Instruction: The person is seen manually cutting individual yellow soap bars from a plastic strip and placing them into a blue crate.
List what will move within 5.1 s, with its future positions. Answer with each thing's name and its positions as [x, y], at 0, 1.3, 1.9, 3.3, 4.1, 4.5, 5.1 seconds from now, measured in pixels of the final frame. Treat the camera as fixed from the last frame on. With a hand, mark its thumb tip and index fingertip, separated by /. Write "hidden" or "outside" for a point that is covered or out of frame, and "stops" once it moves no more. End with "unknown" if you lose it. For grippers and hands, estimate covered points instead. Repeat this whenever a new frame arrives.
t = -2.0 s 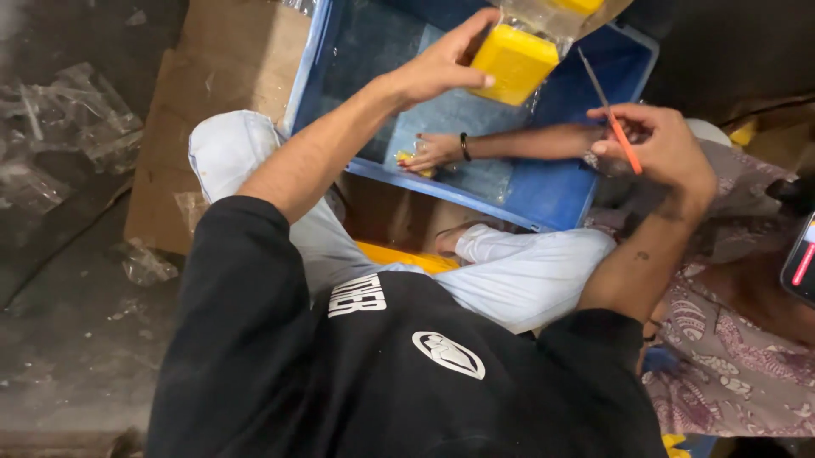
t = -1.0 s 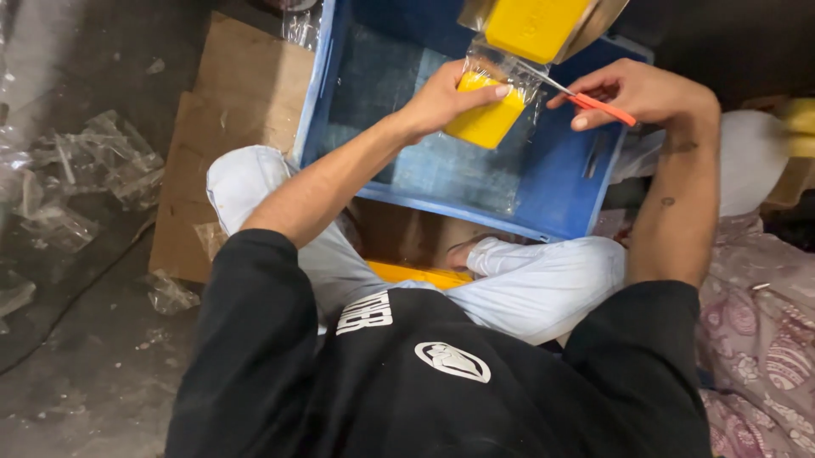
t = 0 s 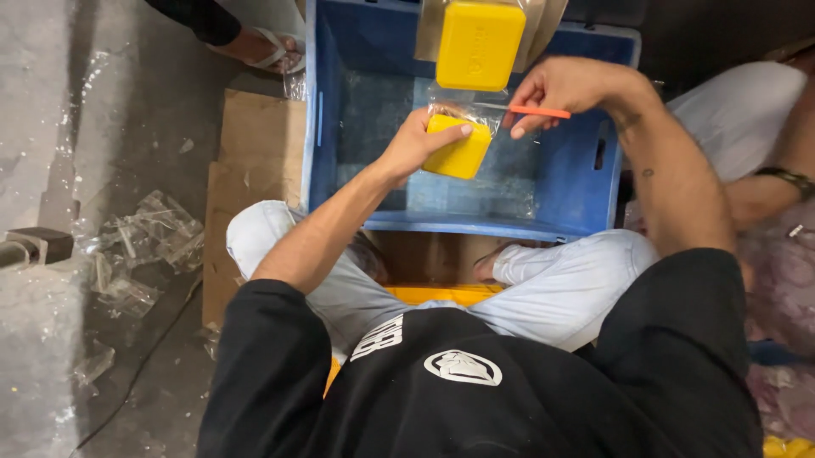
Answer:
orange-handled scissors: [520, 109] [562, 147] [574, 130] [555, 108] [542, 113] [523, 117] [518, 131]
wrapped yellow soap bar: [457, 146] [395, 190] stops
wrapped yellow soap bar: [479, 46] [479, 46] [469, 92] [442, 135] [436, 142] [437, 151] [436, 166]
left hand: [466, 128]/[470, 124] [439, 101]/[443, 93] [464, 111]/[458, 82] [460, 114]/[464, 110] [462, 124]/[463, 118] [466, 135]/[470, 129] [467, 153]/[470, 147]
right hand: [517, 134]/[512, 123] [556, 179]/[564, 143] [559, 158]/[580, 134] [552, 141]/[542, 111] [542, 144]/[538, 121] [526, 148]/[521, 111] [520, 158]/[511, 138]

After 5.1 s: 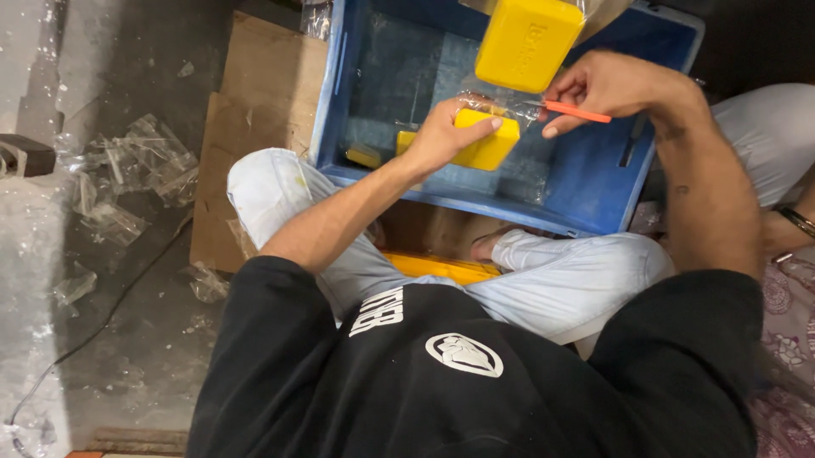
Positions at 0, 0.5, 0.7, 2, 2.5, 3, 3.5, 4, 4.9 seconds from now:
orange-handled scissors: [553, 107] [545, 128] [548, 134] [630, 120] [609, 96] [602, 93] [570, 90] [542, 97] [563, 131]
wrapped yellow soap bar: [484, 140] [473, 148] [468, 154] hidden [450, 171] [450, 171] hidden hidden hidden
wrapped yellow soap bar: [528, 43] [528, 43] [528, 43] [481, 91] [478, 106] [478, 107] [473, 114] [471, 130] hidden
left hand: [497, 123]/[499, 117] [492, 139]/[487, 129] [487, 146]/[486, 137] [508, 64]/[506, 57] [504, 82]/[503, 74] [501, 86]/[505, 76] [496, 92]/[501, 87] [500, 113]/[502, 107] [436, 175]/[435, 168]
right hand: [551, 137]/[542, 113] [551, 166]/[537, 134] [549, 163]/[539, 139] [616, 162]/[617, 121] [605, 132]/[591, 103] [596, 132]/[579, 104] [572, 126]/[557, 100] [545, 133]/[533, 110] [555, 164]/[570, 129]

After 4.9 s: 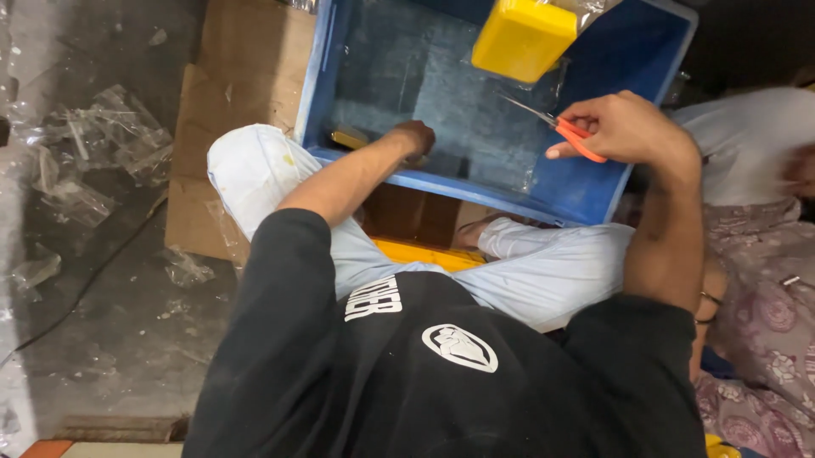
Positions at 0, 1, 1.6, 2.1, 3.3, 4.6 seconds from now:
orange-handled scissors: [563, 127] [635, 111] [611, 71] [586, 65] [586, 125] [631, 106]
wrapped yellow soap bar: [523, 39] [509, 73] [498, 84] [497, 89] [485, 150] [477, 107]
wrapped yellow soap bar: hidden hidden [549, 12] [549, 12] [549, 12] [515, 49]
left hand: [426, 163]/[424, 155] [519, 50]/[524, 29] [521, 53]/[523, 50] [523, 63]/[525, 57] [507, 137]/[502, 119] [513, 80]/[503, 46]
right hand: [554, 161]/[568, 126] [622, 148]/[613, 111] [603, 108]/[585, 78] [583, 101]/[579, 66] [569, 156]/[594, 121] [614, 146]/[620, 99]

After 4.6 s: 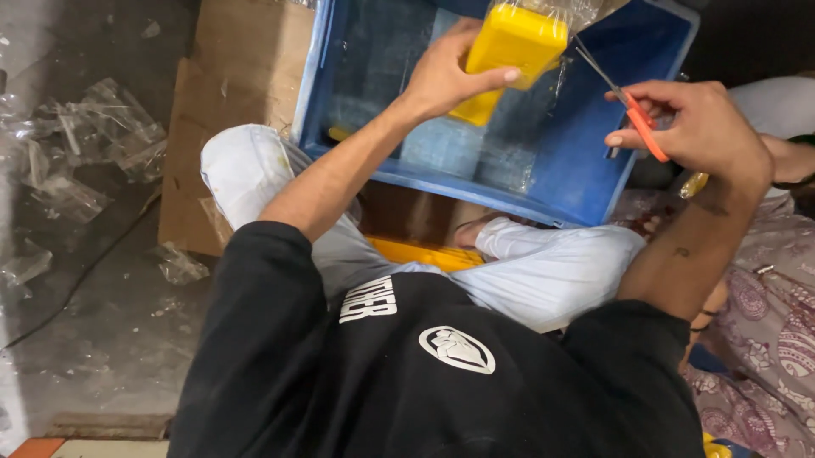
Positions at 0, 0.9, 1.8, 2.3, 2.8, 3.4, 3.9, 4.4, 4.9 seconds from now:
orange-handled scissors: [629, 106] [614, 62] [596, 63] [604, 99] [604, 135] [587, 135] [615, 133] [609, 115] [587, 70]
wrapped yellow soap bar: [476, 106] [461, 142] [460, 152] [438, 160] [448, 156] [441, 158] [425, 128] stops
wrapped yellow soap bar: [516, 47] [501, 83] [503, 98] [489, 128] [494, 123] [466, 159] stops
wrapped yellow soap bar: hidden [539, 16] [539, 16] [539, 16] [539, 16] [539, 16] [531, 57] [527, 82] [540, 80]
left hand: [512, 79]/[502, 43] [493, 110]/[491, 94] [499, 126]/[492, 109] [485, 149]/[474, 130] [490, 143]/[481, 125] [457, 158]/[464, 144] [478, 39]/[489, 3] [504, 46]/[504, 25] [488, 52]/[489, 34]
right hand: [612, 145]/[618, 98] [610, 105]/[596, 71] [582, 99]/[578, 84] [591, 132]/[610, 96] [578, 167]/[600, 122] [561, 159]/[588, 125] [592, 159]/[597, 117] [588, 150]/[595, 103] [576, 109]/[568, 77]

